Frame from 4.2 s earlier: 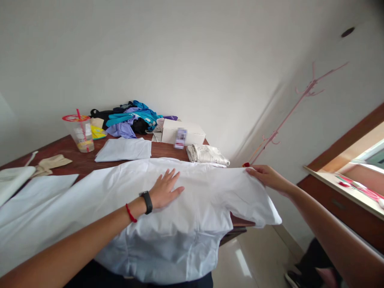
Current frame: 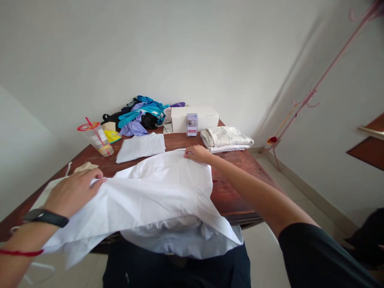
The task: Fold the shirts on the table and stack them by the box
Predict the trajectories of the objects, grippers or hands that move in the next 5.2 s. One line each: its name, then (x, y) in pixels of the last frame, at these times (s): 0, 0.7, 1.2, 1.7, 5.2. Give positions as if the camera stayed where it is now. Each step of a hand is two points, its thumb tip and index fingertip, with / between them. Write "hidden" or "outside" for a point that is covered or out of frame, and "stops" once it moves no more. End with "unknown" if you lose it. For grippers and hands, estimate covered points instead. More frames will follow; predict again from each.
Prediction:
white short-sleeved shirt: (156, 198) (145, 199) (138, 206) (140, 204) (186, 179)
left hand: (103, 178)/(102, 180) (211, 247)/(208, 234) (205, 222)/(206, 219) (201, 231)/(208, 222) (136, 141)/(133, 140)
right hand: (185, 156)/(185, 156) (226, 243)/(224, 235) (194, 272)/(194, 270) (204, 159)/(208, 162) (214, 135)/(217, 135)

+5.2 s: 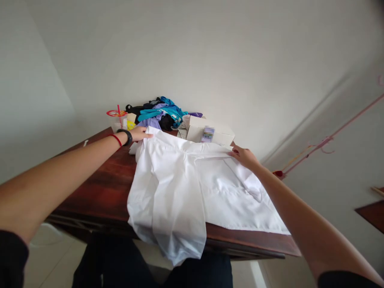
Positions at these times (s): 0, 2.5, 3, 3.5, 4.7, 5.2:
white short-sleeved shirt: (192, 188) (183, 193) (183, 194) (181, 196) (183, 198) (179, 208)
left hand: (156, 137)/(152, 136) (169, 174)/(176, 165) (179, 184)/(180, 184) (169, 186)/(173, 184) (98, 220)/(116, 220) (114, 218)/(122, 206)
right hand: (229, 153)/(232, 154) (252, 169)/(259, 165) (237, 170)/(238, 164) (236, 186)/(234, 183) (259, 252)/(258, 257) (257, 262)/(257, 261)

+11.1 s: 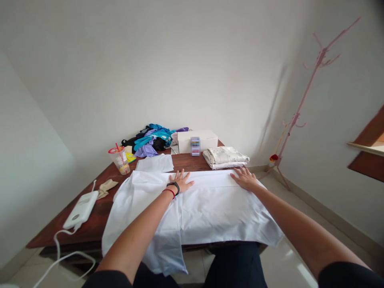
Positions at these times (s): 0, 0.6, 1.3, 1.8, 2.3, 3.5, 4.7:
white short-sleeved shirt: (183, 210) (182, 207) (184, 208) (185, 208) (185, 209) (177, 206) (188, 203)
left hand: (194, 182)/(189, 173) (170, 181)/(167, 173) (169, 180)/(167, 174) unknown

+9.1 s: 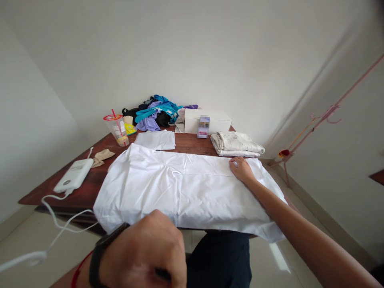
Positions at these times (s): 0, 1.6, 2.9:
right hand: (231, 162)/(230, 163) (178, 203)/(170, 191) (157, 222)/(135, 195)

